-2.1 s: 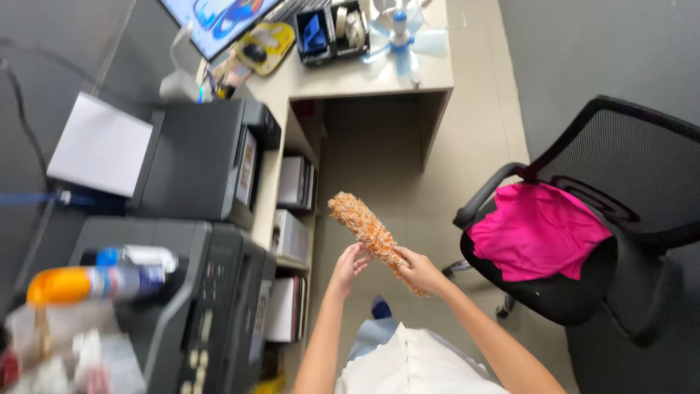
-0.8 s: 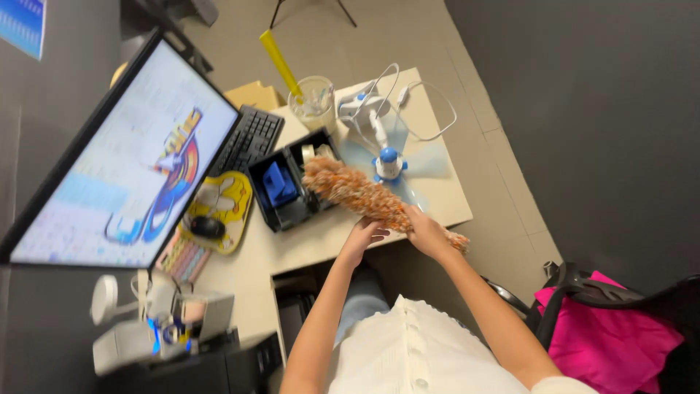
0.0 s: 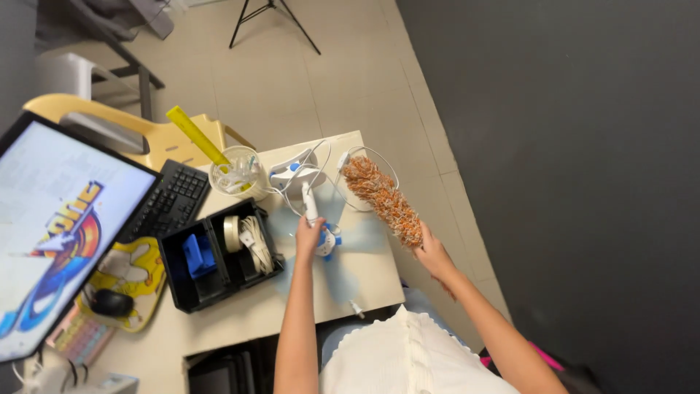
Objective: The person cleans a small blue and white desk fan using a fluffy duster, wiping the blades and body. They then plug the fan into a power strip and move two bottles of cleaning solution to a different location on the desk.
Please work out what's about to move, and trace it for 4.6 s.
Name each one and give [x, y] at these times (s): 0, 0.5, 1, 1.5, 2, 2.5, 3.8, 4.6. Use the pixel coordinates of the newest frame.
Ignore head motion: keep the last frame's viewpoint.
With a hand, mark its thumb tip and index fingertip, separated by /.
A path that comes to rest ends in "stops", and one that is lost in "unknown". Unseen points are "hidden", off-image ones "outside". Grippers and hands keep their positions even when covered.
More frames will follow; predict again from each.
orange fluffy duster: [398, 216] [377, 210] [378, 234] [370, 220] [363, 200] [367, 206] [385, 186] [404, 206]
small blue and white desk fan: [322, 230] [329, 237] [318, 220] [322, 192] [326, 185] [328, 182] [339, 174] [348, 165]
left hand: [323, 218]/[314, 214] [290, 222]/[319, 217] [305, 200]/[313, 204] [310, 176]/[312, 181] [310, 169]/[315, 175] [315, 166]/[314, 163] [324, 159]/[322, 155] [337, 155]/[328, 156]
right hand: [415, 243]/[418, 218] [409, 228]/[398, 210] [403, 248]/[388, 226] [391, 242]/[382, 222] [372, 223]/[367, 200] [382, 229]/[375, 204] [391, 219]/[394, 197] [421, 213]/[402, 194]

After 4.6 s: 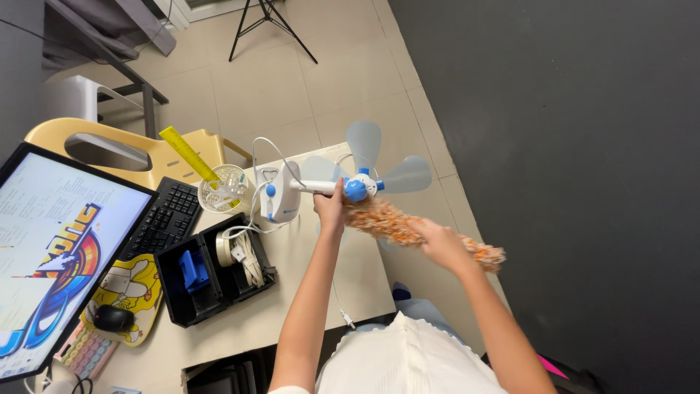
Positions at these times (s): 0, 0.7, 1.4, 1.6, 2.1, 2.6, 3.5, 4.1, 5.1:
orange fluffy duster: [410, 232] [390, 208] [404, 202] [420, 192] [419, 207] [414, 201] [410, 217] [415, 184] [389, 222]
small blue and white desk fan: [352, 189] [350, 197] [344, 227] [344, 228] [335, 227] [334, 226] [333, 225] [327, 218] [319, 222]
left hand: [341, 179]/[332, 179] [338, 187]/[334, 188] [335, 206]/[332, 202] [333, 207]/[331, 207] [323, 209]/[322, 208] [319, 209]/[322, 209] [315, 214]/[324, 212] [307, 216]/[322, 209] [306, 217]/[320, 211]
right hand: [428, 240]/[408, 220] [416, 235]/[407, 214] [435, 220]/[418, 200] [447, 217]/[435, 195] [457, 221]/[439, 206] [449, 223]/[430, 204] [442, 235]/[428, 217] [439, 223]/[439, 198] [426, 244]/[411, 224]

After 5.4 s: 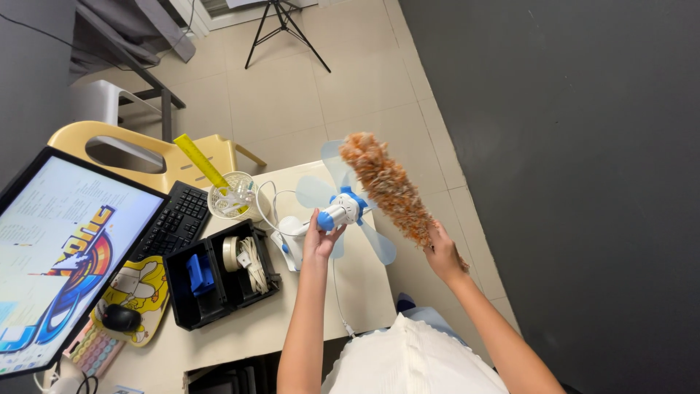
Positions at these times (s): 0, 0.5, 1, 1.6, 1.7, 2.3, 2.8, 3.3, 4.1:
orange fluffy duster: [402, 205] [413, 186] [400, 205] [397, 234] [415, 209] [412, 213] [412, 234] [438, 202] [428, 221]
small blue and white desk fan: [332, 217] [335, 222] [338, 228] [342, 231] [346, 233] [343, 234] [345, 235] [346, 238] [349, 252]
left hand: [315, 210]/[323, 211] [323, 218]/[329, 215] [326, 221]/[328, 218] [332, 223]/[339, 216] [334, 226]/[339, 219] [329, 225]/[335, 219] [334, 224]/[342, 220] [334, 229]/[342, 227] [348, 241]/[341, 231]
right hand: [428, 244]/[428, 221] [423, 229]/[425, 203] [422, 246]/[423, 220] [422, 272]/[418, 246] [441, 250]/[440, 226] [429, 239]/[425, 218] [453, 257]/[437, 237] [454, 242]/[453, 221] [461, 240]/[448, 223]

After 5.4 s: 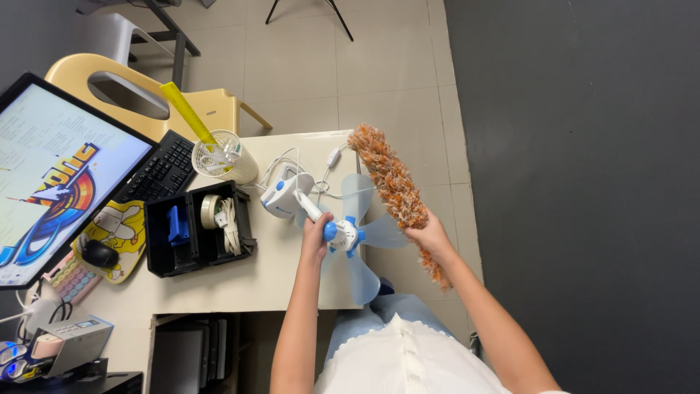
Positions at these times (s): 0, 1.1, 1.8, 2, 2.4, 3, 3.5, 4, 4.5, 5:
orange fluffy duster: [402, 202] [393, 235] [382, 185] [344, 175] [372, 185] [374, 229] [324, 263] [327, 275] [362, 220] [347, 265]
small blue and white desk fan: [334, 231] [313, 236] [293, 232] [290, 236] [292, 229] [291, 230] [286, 216] [281, 218] [284, 220] [290, 210]
left hand: [329, 214]/[326, 211] [324, 232]/[288, 209] [300, 229]/[279, 206] [299, 235]/[279, 211] [301, 226]/[275, 212] [296, 220]/[278, 212] [256, 224]/[270, 215] [253, 219]/[281, 204] [249, 220]/[278, 208] [253, 222]/[282, 211]
right hand: [403, 229]/[404, 210] [421, 253]/[406, 237] [379, 204]/[382, 203] [337, 191]/[340, 187] [362, 211]/[366, 206] [400, 251]/[385, 231] [363, 272]/[354, 248] [370, 283]/[355, 260] [382, 254]/[375, 240] [386, 267]/[381, 257]

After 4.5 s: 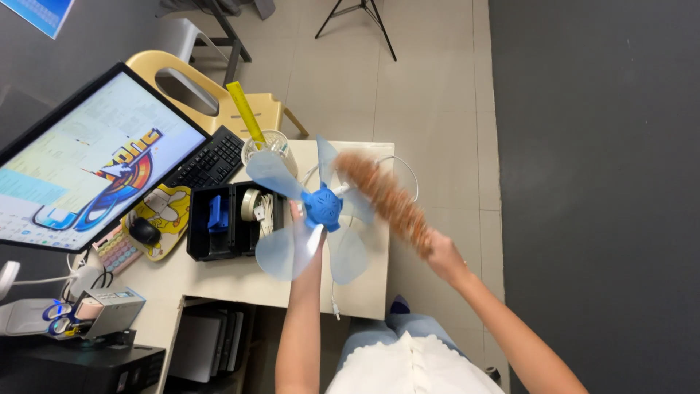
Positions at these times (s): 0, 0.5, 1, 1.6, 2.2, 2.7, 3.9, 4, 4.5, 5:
orange fluffy duster: [399, 213] [379, 256] [419, 229] [386, 230] [385, 228] [407, 206] [397, 268] [401, 251] [419, 220] [374, 214]
small blue and white desk fan: [323, 207] [327, 200] [324, 201] [323, 212] [324, 228] [329, 229] [317, 230] [316, 232] [326, 229] [324, 234]
left hand: [291, 202]/[318, 195] [292, 206]/[319, 200] [290, 205]/[305, 197] [290, 216]/[312, 203] [292, 224]/[306, 214] [295, 225]/[316, 213] [291, 236]/[307, 224] [289, 236]/[305, 224] [300, 218]/[307, 219] [317, 219]/[319, 219]
right hand: [416, 248]/[409, 234] [417, 263]/[412, 253] [438, 255]/[432, 244] [409, 256]/[405, 246] [404, 259]/[393, 242] [413, 250]/[402, 230] [411, 276]/[403, 261] [418, 276]/[410, 258] [431, 240]/[429, 233] [409, 242]/[399, 226]

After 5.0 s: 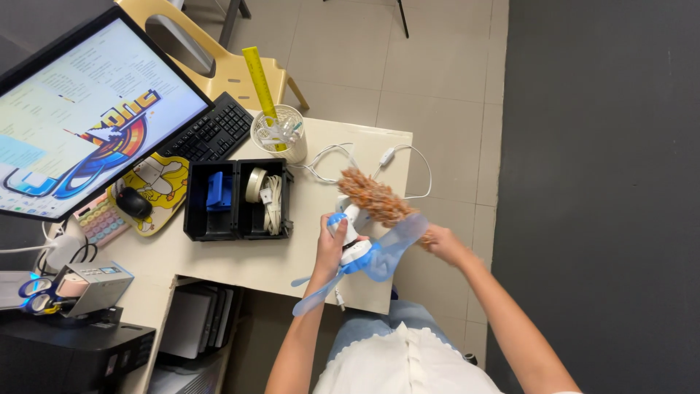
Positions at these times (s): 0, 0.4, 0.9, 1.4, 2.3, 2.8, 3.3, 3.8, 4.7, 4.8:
orange fluffy duster: [394, 212] [418, 204] [454, 188] [422, 199] [425, 217] [417, 193] [445, 140] [411, 182] [365, 182] [351, 202]
small blue and white desk fan: [349, 235] [343, 230] [335, 232] [322, 237] [334, 228] [343, 225] [344, 234] [336, 232] [329, 279] [328, 280]
left hand: [343, 219]/[343, 217] [354, 232]/[345, 217] [344, 243]/[337, 223] [327, 254]/[335, 229] [341, 242]/[341, 217] [354, 227]/[335, 207] [340, 231]/[336, 216] [324, 236]/[333, 234] [341, 279]/[325, 268] [340, 280]/[323, 268]
right hand: [429, 244]/[419, 226] [447, 225]/[437, 213] [459, 195]/[448, 184] [439, 212]/[425, 197] [452, 229]/[447, 231] [438, 220]/[428, 212] [448, 177]/[442, 170] [429, 198]/[422, 197] [376, 198]/[366, 201] [366, 215]/[356, 216]

